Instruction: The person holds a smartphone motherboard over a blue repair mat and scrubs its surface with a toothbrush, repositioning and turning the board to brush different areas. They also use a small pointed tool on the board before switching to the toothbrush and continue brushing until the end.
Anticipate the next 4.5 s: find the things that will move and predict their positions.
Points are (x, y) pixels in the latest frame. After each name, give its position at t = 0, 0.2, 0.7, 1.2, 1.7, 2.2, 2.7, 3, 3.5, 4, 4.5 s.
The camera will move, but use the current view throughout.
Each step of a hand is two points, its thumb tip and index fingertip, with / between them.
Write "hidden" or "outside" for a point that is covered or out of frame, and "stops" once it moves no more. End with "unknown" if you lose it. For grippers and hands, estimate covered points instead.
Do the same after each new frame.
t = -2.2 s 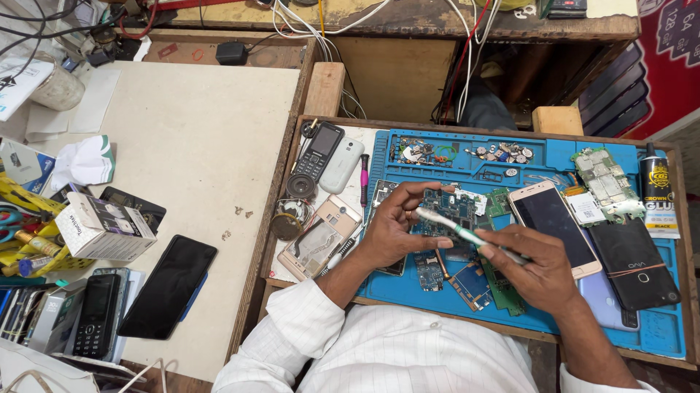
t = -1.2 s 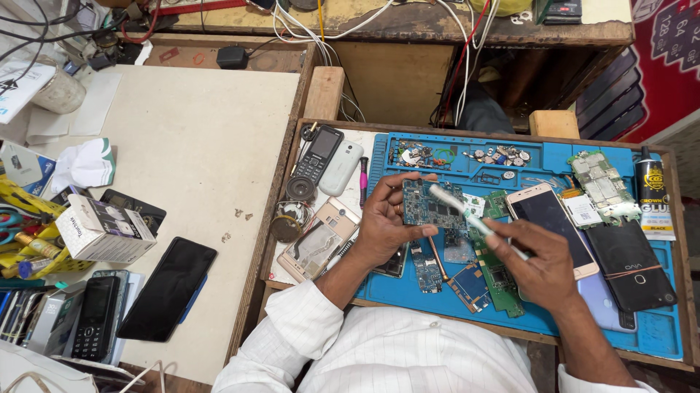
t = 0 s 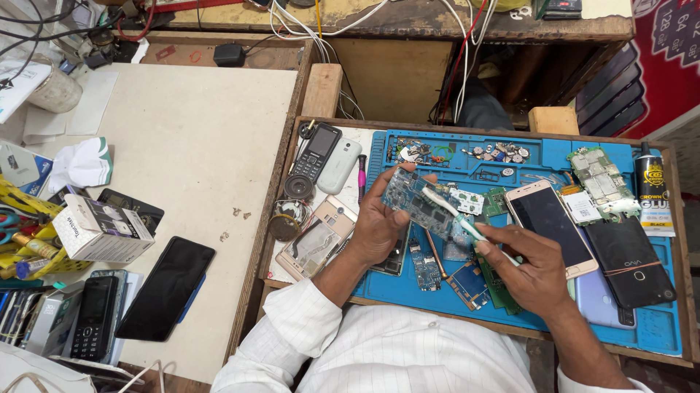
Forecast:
blue smartphone motherboard: (422, 203) (424, 210) (436, 227) (445, 229) (429, 199) (436, 202) (457, 230) stops
green and white toothbrush: (471, 228) (478, 224) (474, 223) (474, 223) (483, 212) (511, 194) (512, 201) stops
left hand: (406, 216)/(413, 168) (403, 213)/(423, 172) (420, 227)/(444, 190) (435, 239)/(443, 188) (427, 221)/(412, 166) (427, 231)/(419, 175) (438, 258)/(447, 194) (439, 259)/(449, 195) (441, 257)/(446, 193) (442, 260)/(443, 199) (445, 263)/(448, 201)
right hand: (482, 246)/(481, 223) (487, 244)/(484, 222) (483, 245)/(482, 222) (482, 243)/(481, 222) (488, 234)/(488, 212) (516, 220)/(512, 197) (475, 271)/(497, 209) (470, 273)/(493, 213) (475, 271)/(498, 213) stops

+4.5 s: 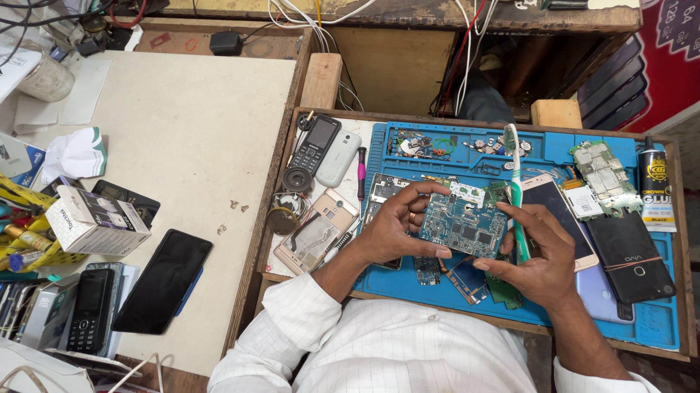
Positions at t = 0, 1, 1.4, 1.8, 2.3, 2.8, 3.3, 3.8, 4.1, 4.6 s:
green and white toothbrush: (517, 195) (517, 195) (516, 196) (525, 193) (526, 193) (528, 193) (527, 192) (527, 191) (524, 191) (531, 191)
right hand: (476, 266)/(498, 208) (475, 266)/(498, 209) (475, 268)/(497, 211) (478, 262)/(504, 208) (480, 263)/(507, 207) (478, 267)/(508, 208) stops

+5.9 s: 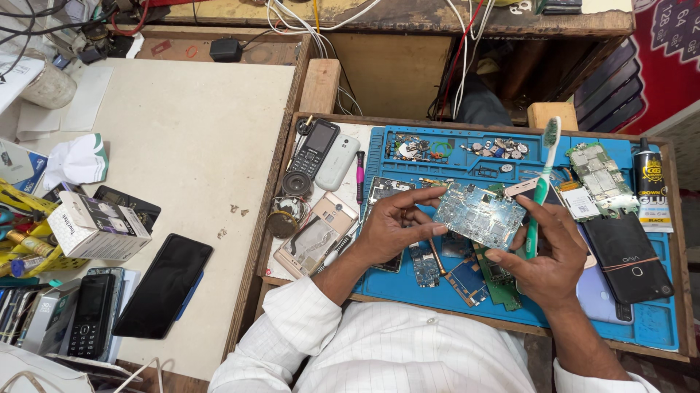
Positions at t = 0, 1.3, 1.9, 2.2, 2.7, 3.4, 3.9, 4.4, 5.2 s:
blue smartphone motherboard: (479, 216) (481, 219) (474, 226) (471, 229) (467, 231) (465, 231) (461, 230) (457, 228) (451, 225)
green and white toothbrush: (541, 189) (543, 191) (531, 193) (525, 193) (519, 194) (522, 194) (512, 195) (506, 195) (496, 200)
left hand: (439, 233)/(442, 191) (437, 234)/(437, 201) (442, 254)/(446, 189) (444, 258)/(450, 192) (442, 260)/(449, 199) (443, 259)/(447, 200) (440, 261)/(442, 198) (438, 261)/(442, 196) (438, 254)/(443, 187)
right hand: (487, 255)/(520, 202) (491, 259)/(523, 204) (491, 268)/(512, 207) (488, 269)/(508, 207) (481, 273)/(503, 206) (474, 268)/(501, 210) (468, 268)/(493, 209) (465, 268)/(488, 208) (464, 272)/(480, 211)

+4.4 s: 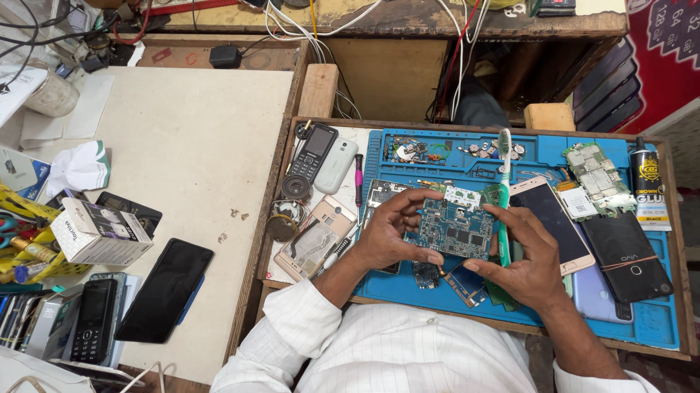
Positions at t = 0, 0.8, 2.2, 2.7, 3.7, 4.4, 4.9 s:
blue smartphone motherboard: (456, 229) (450, 227) (447, 225) (445, 227) (449, 240) stops
green and white toothbrush: (504, 196) (494, 201) (492, 200) (493, 200) (485, 206) stops
left hand: (437, 263)/(440, 198) (437, 256)/(442, 189) (438, 256)/(446, 193) (439, 262)/(446, 197) (442, 272)/(459, 207) (440, 273)/(455, 210) (433, 269)/(452, 209)
right hand: (465, 269)/(487, 209) (463, 273)/(479, 213) (461, 271)/(476, 213) (461, 272)/(477, 212) (454, 288)/(469, 218) (454, 291)/(469, 224) (455, 295)/(469, 225)

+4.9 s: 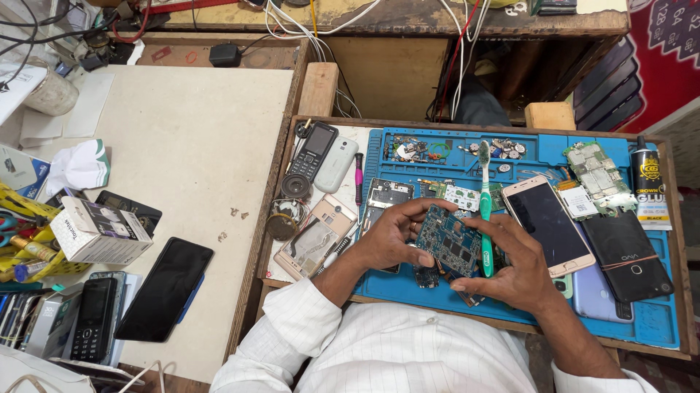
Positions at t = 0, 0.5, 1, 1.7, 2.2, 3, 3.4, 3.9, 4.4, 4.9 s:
blue smartphone motherboard: (451, 240) (454, 234) (451, 233) (454, 236) (458, 226) (458, 222) (453, 212) (452, 221) (455, 235) (458, 239)
green and white toothbrush: (486, 206) (491, 203) (495, 201) (500, 201) (518, 193) (521, 190) (515, 192) (519, 197) stops
left hand: (433, 269)/(452, 208) (430, 251)/(441, 194) (425, 247)/(436, 194) (428, 260)/(443, 201) (437, 254)/(441, 193) (441, 254)/(436, 196) (439, 245)/(429, 190) (437, 250)/(430, 191) (435, 263)/(436, 203) (437, 269)/(435, 206)
right hand: (456, 294)/(469, 224) (454, 283)/(472, 219) (461, 288)/(474, 217) (472, 284)/(482, 216) (475, 267)/(496, 206) (474, 257)/(499, 199) (476, 244)/(493, 199) (476, 252)/(496, 209) (466, 275)/(494, 211) (470, 276)/(495, 219)

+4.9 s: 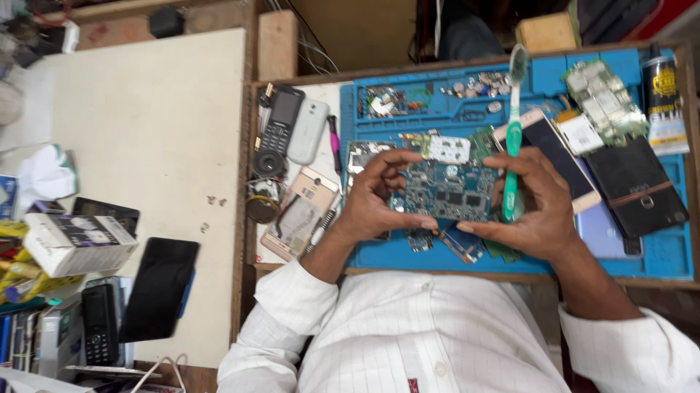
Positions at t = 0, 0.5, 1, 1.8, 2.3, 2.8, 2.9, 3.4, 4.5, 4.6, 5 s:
left hand: (430, 226)/(420, 160) (434, 219)/(424, 157) (433, 220)/(426, 157) (433, 216)/(426, 153) (433, 211)/(426, 148) (433, 210)/(424, 147) (433, 210)/(423, 149) (431, 214)/(423, 152) stops
right hand: (466, 228)/(488, 165) (467, 220)/(488, 157) (465, 222)/(485, 158) (462, 219)/(481, 156) (462, 214)/(482, 151) (461, 213)/(483, 150) (461, 213)/(483, 150) (459, 215)/(480, 152) (459, 220)/(483, 157) stops

